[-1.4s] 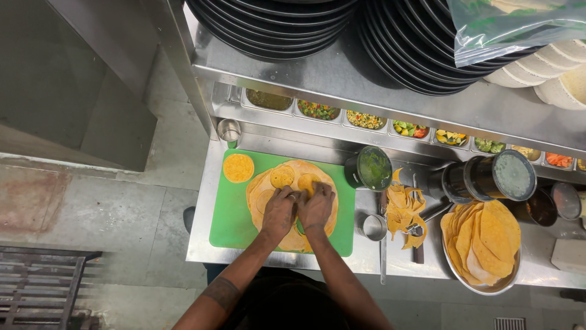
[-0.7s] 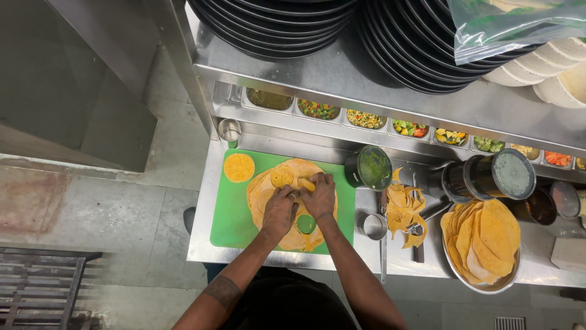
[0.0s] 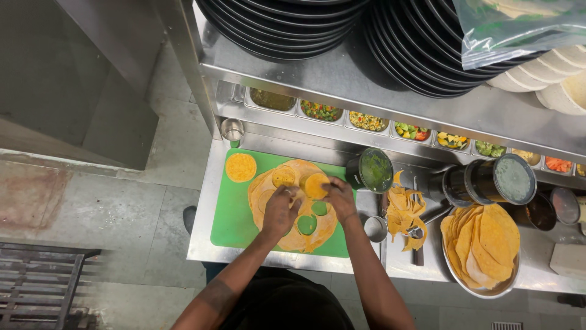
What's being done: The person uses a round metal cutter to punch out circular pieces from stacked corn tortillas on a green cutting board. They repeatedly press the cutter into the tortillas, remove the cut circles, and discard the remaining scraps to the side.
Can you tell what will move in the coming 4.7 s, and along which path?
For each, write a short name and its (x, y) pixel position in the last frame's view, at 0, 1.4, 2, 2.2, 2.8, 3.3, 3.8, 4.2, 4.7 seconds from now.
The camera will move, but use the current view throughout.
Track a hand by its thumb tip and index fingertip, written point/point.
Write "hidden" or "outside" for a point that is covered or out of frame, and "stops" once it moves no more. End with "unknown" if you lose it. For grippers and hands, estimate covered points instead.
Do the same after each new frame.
left hand: (298, 198)/(297, 190) (309, 199)/(312, 187) (317, 199)/(312, 177) (312, 196)/(317, 176) (313, 183)/(315, 181) (302, 194)/(303, 178) stops
right hand: (323, 185)/(320, 181) (325, 187)/(331, 181) (328, 181)/(330, 176) (325, 183)/(324, 179) (330, 188)/(335, 177) (321, 180)/(321, 177) (321, 182)/(320, 179) (313, 183)/(318, 188) (314, 183)/(314, 185)

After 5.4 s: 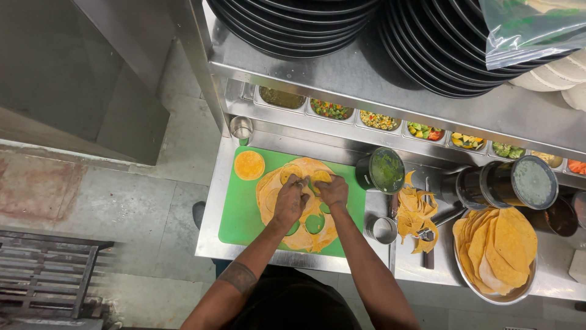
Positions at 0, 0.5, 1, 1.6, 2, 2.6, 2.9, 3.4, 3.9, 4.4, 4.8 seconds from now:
yellow cut tortilla rounds: (320, 181) (324, 180) (257, 167) (247, 171) stops
left hand: (306, 195)/(309, 179) (304, 193)/(306, 178) (255, 212)/(254, 205) (275, 226)/(253, 204) (275, 223)/(251, 206) (279, 219)/(251, 209) (275, 214)/(260, 212) (266, 212)/(271, 212) (265, 210)/(271, 208) (267, 207)/(273, 206) (267, 198)/(273, 202)
right hand: (315, 182)/(318, 180) (319, 180)/(320, 179) (263, 163)/(263, 161) (293, 202)/(294, 199) (293, 218)/(291, 209) (294, 223)/(291, 211) (294, 223)/(292, 211) (291, 224)/(286, 200) (283, 209)/(275, 202) (282, 207)/(277, 199) (277, 209)/(276, 198)

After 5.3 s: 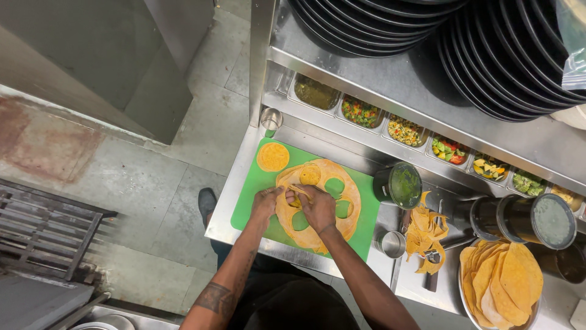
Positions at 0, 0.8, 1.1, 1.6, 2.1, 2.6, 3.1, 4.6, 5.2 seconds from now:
left hand: (282, 187)/(288, 189) (284, 192)/(272, 183) (299, 201)/(295, 183) (293, 204)/(295, 191) (291, 196)/(293, 184) (290, 191)/(289, 183) (291, 205)/(296, 194) (285, 198)/(289, 189) (276, 193)/(291, 181)

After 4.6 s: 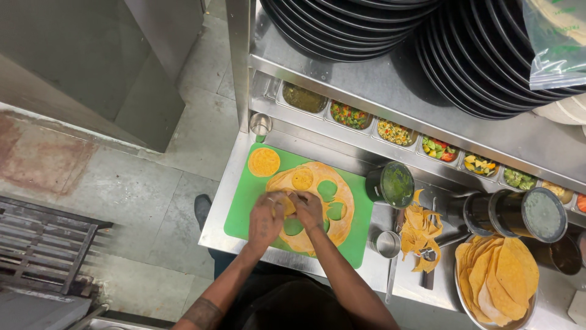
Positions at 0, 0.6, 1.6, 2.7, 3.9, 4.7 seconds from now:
pale cut tortilla round: (287, 204) (284, 201) (284, 201) (284, 195) (265, 151) (266, 161)
left hand: (278, 202)/(282, 193) (269, 197)/(284, 185) (267, 197)/(281, 185) (285, 203)/(281, 191) (255, 162)/(259, 151) (266, 210)/(266, 194)
right hand: (290, 193)/(290, 194) (288, 195)/(292, 195) (284, 192)/(288, 192) (306, 179)/(290, 196) (298, 189)/(291, 193) (290, 209)/(288, 184)

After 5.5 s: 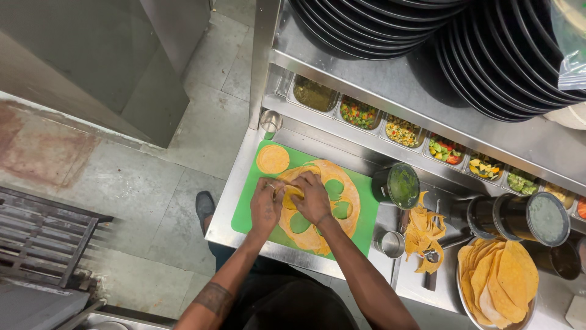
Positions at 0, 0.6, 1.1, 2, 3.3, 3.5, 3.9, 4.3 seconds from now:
left hand: (283, 190)/(281, 184) (283, 198)/(284, 187) (282, 196)/(283, 186) (284, 195)/(283, 179) (269, 198)/(277, 175) (272, 200)/(280, 177) (289, 196)/(296, 176) (311, 190)/(318, 178)
right hand: (293, 196)/(293, 185) (294, 199)/(291, 190) (298, 205)/(292, 189) (300, 199)/(309, 192) (312, 203)/(329, 199) (309, 199)/(331, 191) (319, 198)/(335, 189) (328, 203)/(339, 193)

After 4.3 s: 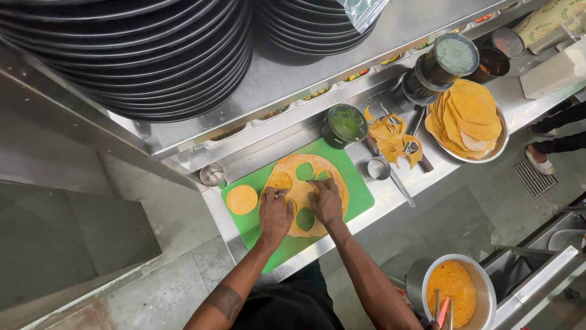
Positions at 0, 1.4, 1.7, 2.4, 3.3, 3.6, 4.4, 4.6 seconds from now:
round metal ring cutter: (378, 169) (378, 169) (378, 169) (378, 169) (377, 170) (349, 179) (308, 194) (308, 195)
left hand: (291, 203)/(287, 190) (294, 206)/(291, 191) (293, 207)/(290, 192) (312, 202)/(311, 188) (301, 206)/(295, 190) stops
right hand: (311, 196)/(311, 181) (309, 211)/(308, 180) (322, 204)/(324, 174) (332, 204)/(332, 189) (373, 182)/(380, 154) (343, 191)/(344, 169) (310, 209)/(308, 176) (313, 212)/(312, 174)

